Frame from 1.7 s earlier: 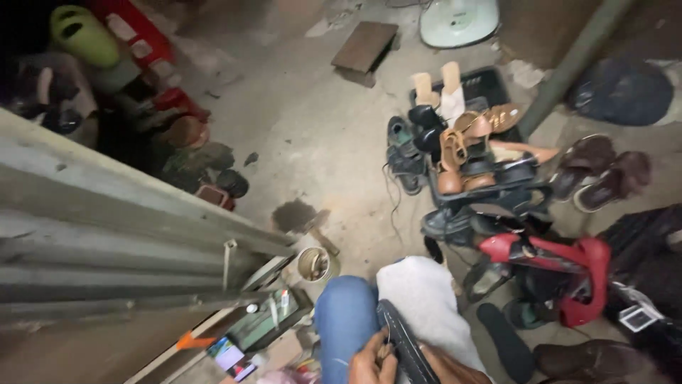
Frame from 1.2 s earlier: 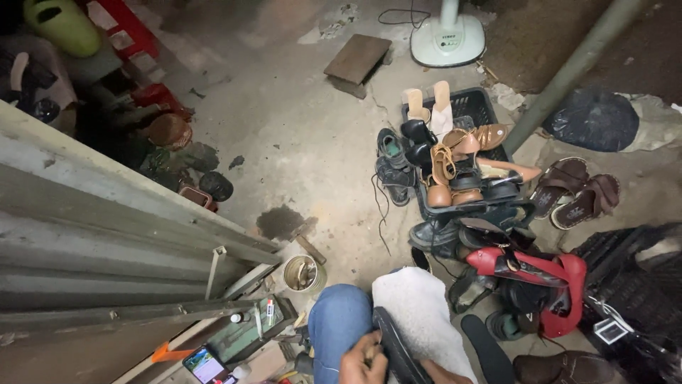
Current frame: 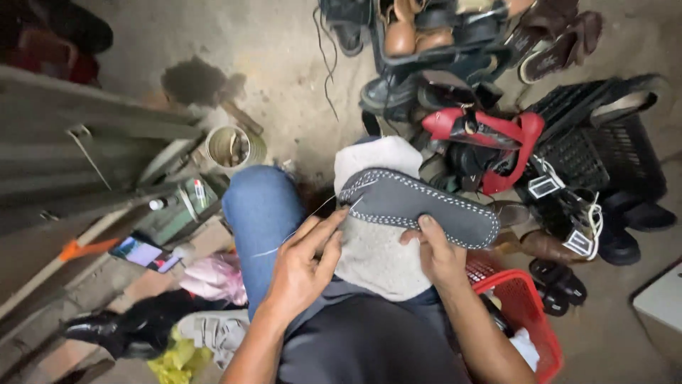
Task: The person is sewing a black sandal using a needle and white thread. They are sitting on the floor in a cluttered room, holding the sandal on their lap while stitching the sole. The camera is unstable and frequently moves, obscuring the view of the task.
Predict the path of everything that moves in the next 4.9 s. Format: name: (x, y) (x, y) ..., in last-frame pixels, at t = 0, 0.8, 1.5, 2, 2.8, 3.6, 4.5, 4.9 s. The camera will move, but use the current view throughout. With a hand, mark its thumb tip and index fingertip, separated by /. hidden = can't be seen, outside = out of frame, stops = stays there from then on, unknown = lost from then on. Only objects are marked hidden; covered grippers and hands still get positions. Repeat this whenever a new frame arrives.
black sandal with white stitching: (420, 208) (411, 215) (333, 262) (320, 270) (310, 277) (316, 273) (311, 293) (319, 299)
sewing needle tool: (352, 206) (356, 198) (295, 219) (292, 220) hidden hidden hidden hidden
white thread: (304, 224) (278, 244) (282, 262) (284, 268) (290, 264) (312, 241) (274, 240) (278, 240)
left hand: (337, 241)/(345, 214) (342, 226)/(356, 207) (273, 245)/(291, 226) (282, 239)/(289, 222) (288, 228)/(290, 234) (289, 226)/(297, 220) (258, 260)/(231, 266) (267, 258)/(268, 274)
right hand: (426, 222)/(426, 211) (413, 228)/(412, 216) (315, 267)/(326, 229) (325, 293)/(317, 243) (334, 253)/(323, 259) (328, 233)/(311, 225) (335, 244)/(330, 214) (359, 281)/(351, 290)

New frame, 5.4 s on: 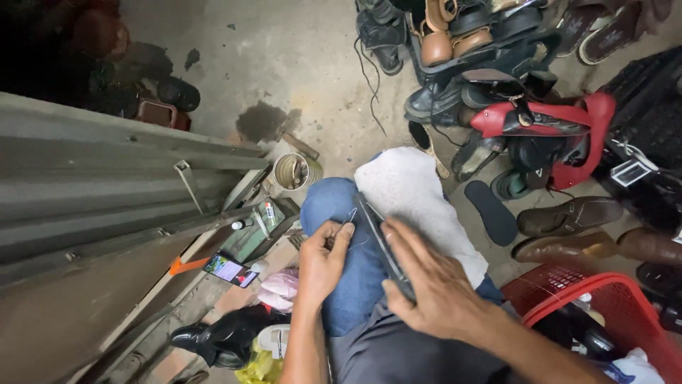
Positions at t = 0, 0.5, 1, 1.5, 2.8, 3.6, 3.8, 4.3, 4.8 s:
black sandal with white stitching: (386, 247) (405, 234) (415, 234) (366, 251) (382, 244) (415, 229) (416, 228) (412, 229) (397, 238)
sewing needle tool: (351, 215) (349, 220) (366, 198) (249, 272) (356, 213) (377, 206) (377, 205) (375, 205) (362, 205)
white thread: (355, 214) (360, 212) (373, 198) (320, 225) (359, 214) (315, 231) (316, 231) (314, 232) (363, 205)
left hand: (350, 230)/(348, 244) (349, 228)/(339, 241) (368, 211)/(366, 207) (237, 285)/(239, 285) (353, 227)/(357, 214) (365, 228)/(375, 213) (368, 227)/(378, 213) (364, 228)/(375, 214) (351, 235)/(356, 213)
right hand: (388, 285)/(389, 226) (429, 264)/(425, 244) (437, 265)/(435, 256) (484, 201)/(497, 192) (381, 294)/(390, 219) (453, 246)/(429, 213) (453, 247)/(430, 212) (445, 257)/(427, 218) (381, 262)/(392, 215)

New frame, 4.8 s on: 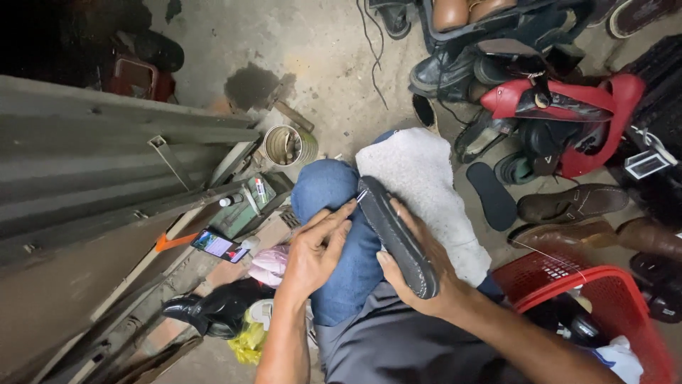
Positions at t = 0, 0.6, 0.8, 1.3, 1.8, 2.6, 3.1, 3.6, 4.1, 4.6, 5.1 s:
black sandal with white stitching: (397, 237) (374, 253) (368, 249) (372, 244) (376, 240) (362, 246) (367, 238) (382, 239) (392, 235) (394, 232) (365, 239)
sewing needle tool: (360, 196) (348, 208) (342, 204) (349, 200) (354, 200) (324, 221) (339, 214) (338, 210) (337, 205) (355, 211) (286, 249)
white thread: (361, 195) (401, 245) (404, 219) (375, 242) (372, 198) (335, 212) (345, 203) (348, 200) (348, 197) (355, 197) (323, 215)
left hand: (347, 229)/(354, 204) (340, 222)/(344, 205) (338, 208)/(341, 207) (345, 209)/(342, 208) (349, 208)/(347, 206) (330, 228)/(322, 200) (346, 227)/(352, 226) (343, 224)/(350, 221) (344, 217)/(334, 225) (349, 224)/(352, 206) (287, 266)/(290, 265)
right hand: (379, 260)/(394, 212) (393, 282)/(379, 223) (432, 204)/(433, 185) (386, 226)/(376, 228) (387, 214)/(375, 190) (386, 242)/(389, 245) (366, 278)/(366, 234) (385, 267)/(380, 221) (404, 260)/(397, 215) (414, 255)/(412, 213) (412, 270)/(406, 220)

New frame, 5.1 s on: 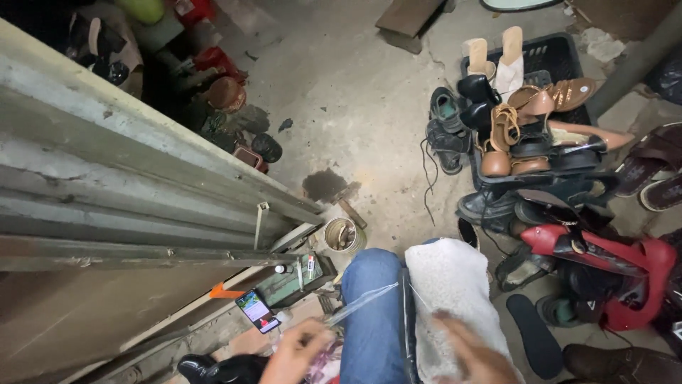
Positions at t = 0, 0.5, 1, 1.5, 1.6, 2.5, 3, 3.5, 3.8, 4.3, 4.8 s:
black sandal with white stitching: (409, 325) (409, 325) (409, 325) (409, 325) (417, 321) (453, 309) (479, 303) (477, 306) (478, 305) (476, 311) (429, 330)
sewing needle tool: (330, 320) (362, 308) (396, 295) (398, 292) (400, 293) (408, 295) (438, 284) (433, 282) (434, 281) (433, 283) (407, 288)
white thread: (371, 295) (384, 291) (399, 289) (401, 291) (402, 293) (368, 296) (399, 287) (390, 287) (392, 286) (389, 289) (488, 339)
left hand: (328, 337)/(329, 338) (336, 319)/(331, 303) (390, 310)/(395, 299) (388, 309)/(398, 289) (389, 308)/(398, 289) (398, 309)/(404, 289) (422, 311)/(432, 293) (422, 304)/(434, 289) (422, 304)/(435, 289) (419, 306)/(433, 291) (387, 309)/(402, 294)
right hand: (450, 371)/(448, 318) (476, 314)/(484, 301) (460, 299)/(453, 298) (444, 363)/(429, 305) (449, 364)/(436, 308) (462, 345)/(463, 329) (504, 329)/(499, 339) (496, 335)/(495, 335) (498, 334)/(496, 344) (494, 350)/(489, 344) (427, 372)/(431, 316)

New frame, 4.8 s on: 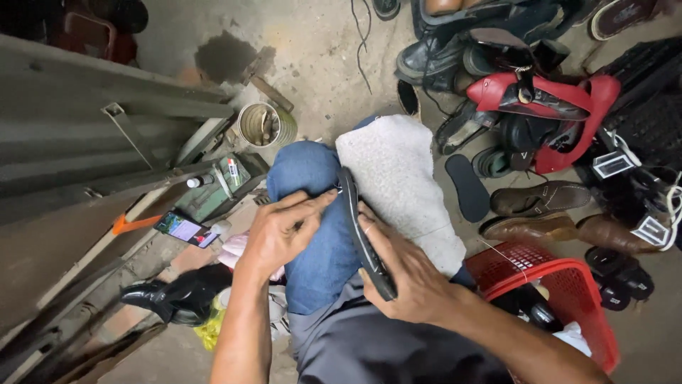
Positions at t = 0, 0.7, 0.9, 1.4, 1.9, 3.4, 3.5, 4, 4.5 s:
black sandal with white stitching: (364, 235) (351, 237) (351, 237) (358, 237) (357, 234) (389, 209) (378, 217) (349, 228) (349, 228)
sewing needle tool: (338, 191) (330, 195) (329, 196) (329, 198) (302, 197) (346, 183) (338, 187) (326, 188) (326, 189)
white thread: (428, 233) (361, 185) (352, 201) (353, 194) (320, 203) (336, 178) (342, 184) (346, 213) (345, 214)
left hand: (316, 219)/(332, 199) (328, 198)/(334, 197) (329, 195)/(333, 198) (339, 205)/(326, 204) (298, 218)/(303, 207) (321, 206)/(342, 193) (313, 202)/(336, 194) (315, 201)/(320, 187) (318, 194)/(323, 196)
right hand: (367, 275)/(364, 221) (373, 195)/(373, 177) (365, 213)/(359, 213) (364, 203)/(351, 178) (346, 325)/(361, 206) (402, 248)/(405, 199) (390, 258)/(386, 202) (416, 239)/(421, 187) (361, 215)/(355, 213)

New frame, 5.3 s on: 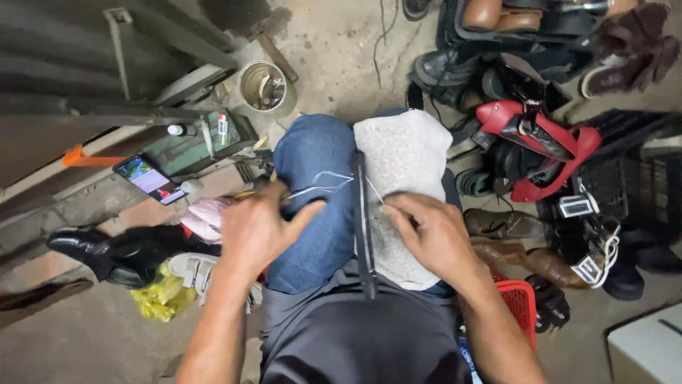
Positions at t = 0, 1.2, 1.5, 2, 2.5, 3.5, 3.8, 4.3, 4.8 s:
black sandal with white stitching: (363, 225) (386, 217) (385, 217) (363, 226) (363, 226) (391, 217) (417, 203) (418, 203) (426, 205)
sewing needle tool: (298, 193) (362, 174) (345, 188) (234, 194) (343, 188) (367, 197) (354, 173) (389, 180) (386, 175)
white thread: (334, 180) (353, 164) (352, 181) (317, 184) (309, 185) (302, 190) (283, 184) (310, 188) (302, 188)
left hand: (319, 208)/(286, 206) (348, 180)/(347, 165) (331, 213)/(333, 209) (237, 207)/(227, 195) (337, 203)/(347, 192) (357, 210)/(366, 188) (342, 199)/(351, 174) (370, 208)/(385, 192) (363, 209)/(376, 178)
right hand: (387, 209)/(380, 206) (393, 257)/(396, 237) (390, 255)/(395, 232) (451, 200)/(473, 175) (451, 189)/(433, 192) (387, 271)/(404, 214) (447, 229)/(433, 239) (448, 232)/(437, 240) (437, 250)/(434, 229)

